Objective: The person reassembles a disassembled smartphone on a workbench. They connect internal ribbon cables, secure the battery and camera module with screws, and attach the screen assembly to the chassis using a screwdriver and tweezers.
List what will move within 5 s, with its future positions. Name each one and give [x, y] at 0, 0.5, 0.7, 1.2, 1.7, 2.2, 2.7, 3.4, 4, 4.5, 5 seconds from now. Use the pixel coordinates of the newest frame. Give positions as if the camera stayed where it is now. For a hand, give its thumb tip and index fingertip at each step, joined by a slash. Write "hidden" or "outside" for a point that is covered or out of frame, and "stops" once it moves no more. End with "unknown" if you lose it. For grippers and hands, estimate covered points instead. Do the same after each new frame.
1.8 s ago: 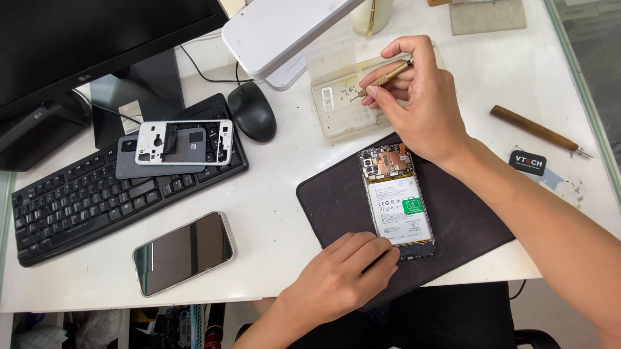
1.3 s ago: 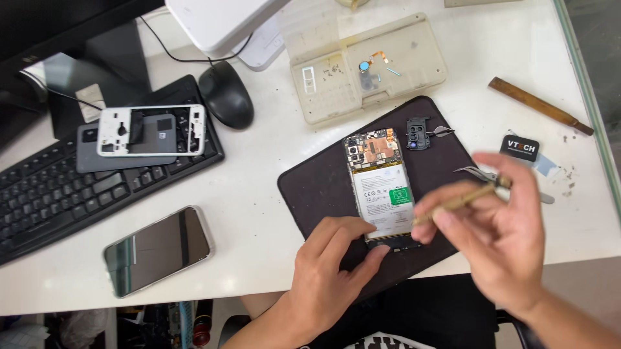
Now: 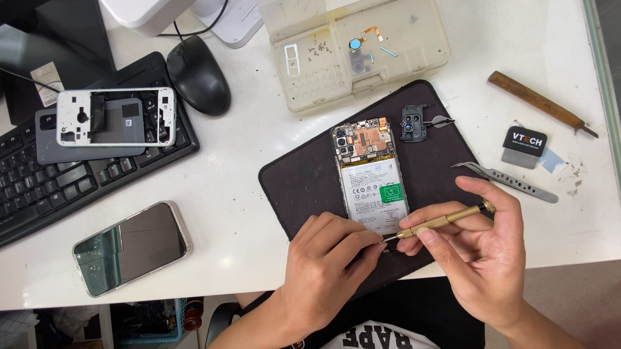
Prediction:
brass precision screwdriver: [441, 221] [444, 233] [450, 234] [445, 235] [441, 240] [478, 254] [458, 257] hidden hidden hidden hidden
left hand: [379, 249]/[375, 240] [380, 250]/[374, 241] [379, 251]/[375, 240] [379, 252]/[376, 240] [382, 250]/[376, 239] [390, 259]/[378, 236] [388, 260]/[378, 237] stops
right hand: [430, 232]/[461, 176] [428, 242]/[466, 198] [435, 239]/[474, 197] [430, 243]/[469, 201] [424, 245]/[465, 209] [454, 253]/[517, 216] [429, 263]/[474, 238] [450, 306]/[429, 277] [449, 289]/[422, 251] [439, 280]/[409, 247] [449, 271]/[416, 243]

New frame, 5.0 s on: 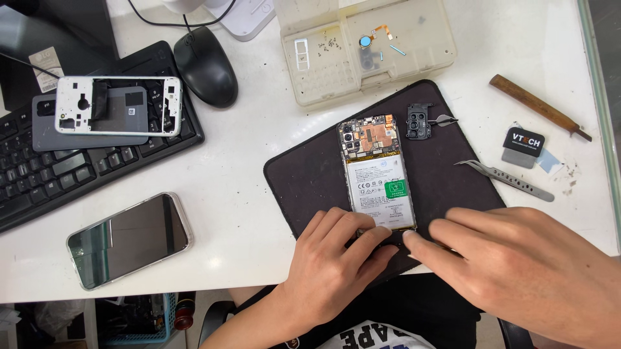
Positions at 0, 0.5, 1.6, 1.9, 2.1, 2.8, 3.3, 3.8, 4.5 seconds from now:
brass precision screwdriver: hidden [431, 250] [411, 168] [409, 180] [410, 180] [409, 179] [402, 178] [433, 167] [426, 163]
right hand: [450, 263]/[417, 236] [449, 273]/[410, 237] [412, 173]/[388, 142] [403, 173]/[388, 147] [406, 174]/[390, 149] [406, 176]/[389, 151] [400, 181]/[388, 153] [411, 160]/[396, 144] [409, 160]/[389, 141]

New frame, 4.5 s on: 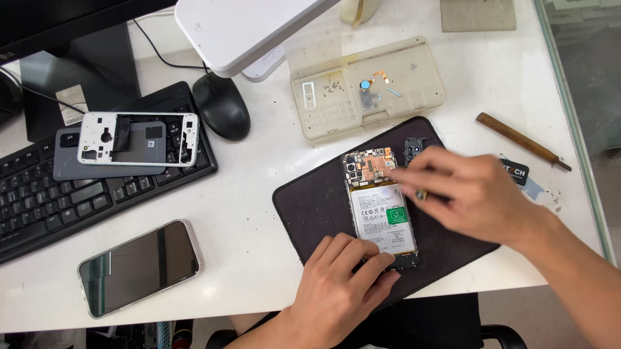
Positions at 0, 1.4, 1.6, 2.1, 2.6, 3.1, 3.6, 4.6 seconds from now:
brass precision screwdriver: [422, 194] [417, 17] [421, 11] [428, 25] [433, 15] [439, 35] [452, 33] [437, 155]
blue fingerprint sensor with orange ribbon cable: [369, 82] [385, 67] [394, 59] [398, 62] [407, 61] [404, 56] [405, 58] [379, 180]
left hand: [394, 279]/[387, 260] [398, 276]/[390, 259] [398, 276]/[391, 261] [396, 275]/[391, 260] [400, 275]/[394, 260] [397, 273]/[391, 257] [397, 274]/[392, 258] [380, 177]/[381, 170]
right hand: [407, 191]/[389, 174] [386, 63]/[391, 38] [393, 53]/[397, 39] [402, 66]/[408, 47] [401, 51]/[407, 40] [406, 68]/[409, 53] [404, 60]/[413, 48] [401, 172]/[397, 162]

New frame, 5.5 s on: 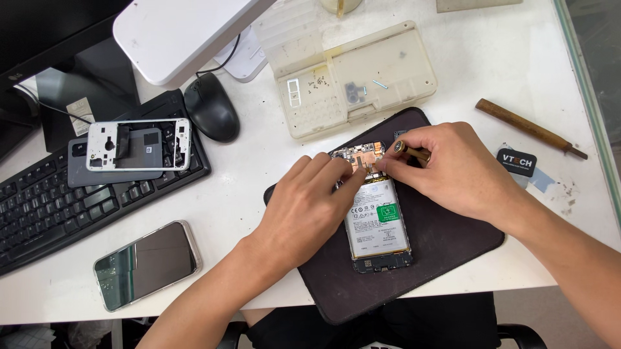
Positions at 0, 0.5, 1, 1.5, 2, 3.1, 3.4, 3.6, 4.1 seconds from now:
brass precision screwdriver: [412, 152] [412, 157] [410, 204] [406, 205] [400, 212] [454, 190] [472, 188] [476, 201] [499, 192]
opened smartphone with exposed battery: [374, 208] [373, 210] [370, 209] [369, 211] [367, 211] [372, 210] [371, 210] [375, 215] [382, 224]
curved metal tweezers: [505, 209] [505, 209] [505, 209] [505, 209] [505, 209] [505, 209] [505, 209] [506, 200] [510, 179]
left hand: [346, 197]/[361, 167] [350, 198]/[357, 174] [344, 200]/[352, 174] [339, 202]/[350, 177] [340, 202]/[348, 182] [340, 201]/[350, 174] [330, 222]/[363, 195] [363, 207]/[406, 196] [373, 259]/[391, 205]
right hand: [376, 168]/[389, 166] [384, 170]/[387, 162] [411, 200]/[393, 183] [409, 202]/[389, 183] [406, 202]/[395, 183] [439, 186]/[425, 165] [478, 205]/[469, 180] [468, 217]/[457, 194] [473, 198]/[470, 180]

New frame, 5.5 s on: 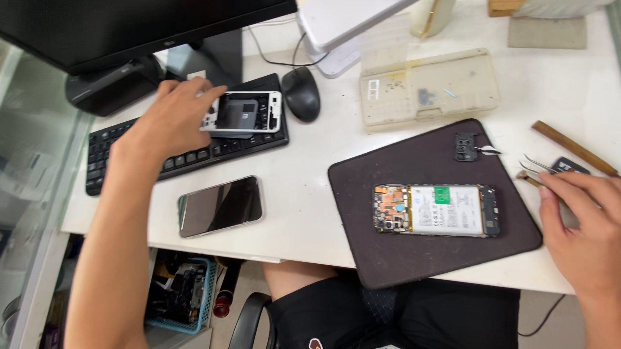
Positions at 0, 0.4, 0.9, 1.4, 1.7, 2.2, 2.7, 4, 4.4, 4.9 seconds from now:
brass precision screwdriver: [548, 190] [561, 201] stops
opened smartphone with exposed battery: [436, 210] [432, 213] [408, 194] [382, 169] stops
blue fingerprint sensor with orange ribbon cable: [400, 206] [400, 206] [377, 186] [351, 163] stops
white phone midframe: [240, 111] [284, 204] [373, 276] [425, 238] [414, 235] [424, 240] [426, 240] [415, 245] stops
curved metal tweezers: [553, 173] [574, 190] stops
thin light-blue volume button: [449, 93] [449, 93] [449, 93] [449, 93] [449, 93] [447, 93] hidden [388, 221] stops
left hand: [200, 143]/[221, 87] [242, 249]/[252, 178] [323, 315]/[330, 246] [372, 242]/[382, 224] [377, 222]/[379, 200] [392, 278]/[387, 217] [396, 285]/[379, 205] [397, 284]/[385, 225] stops
right hand: [549, 193]/[547, 182] [455, 254]/[445, 189] [425, 232]/[420, 169] [433, 188]/[424, 147] [473, 180]/[469, 150] [449, 96]/[455, 90] [453, 111]/[462, 109] [403, 233]/[403, 218] stops

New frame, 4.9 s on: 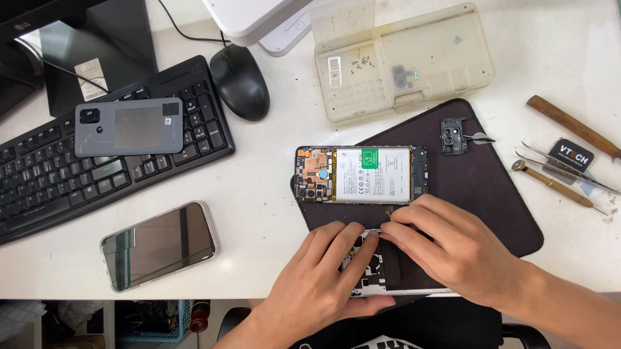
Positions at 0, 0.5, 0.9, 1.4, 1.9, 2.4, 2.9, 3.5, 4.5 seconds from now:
left hand: [392, 304]/[369, 237] [391, 307]/[368, 241] [393, 309]/[376, 245] [392, 307]/[378, 242] [395, 305]/[371, 242] [396, 305]/[371, 243] [391, 293]/[374, 244] [366, 267]/[378, 243] [390, 301]/[368, 235]
right hand: [394, 243]/[388, 225] [401, 247]/[396, 227] [401, 247]/[396, 226] [402, 248]/[394, 224] [401, 248]/[398, 226] [407, 248]/[399, 224] [410, 254]/[404, 230] [410, 255]/[405, 234] [424, 89]/[422, 74]

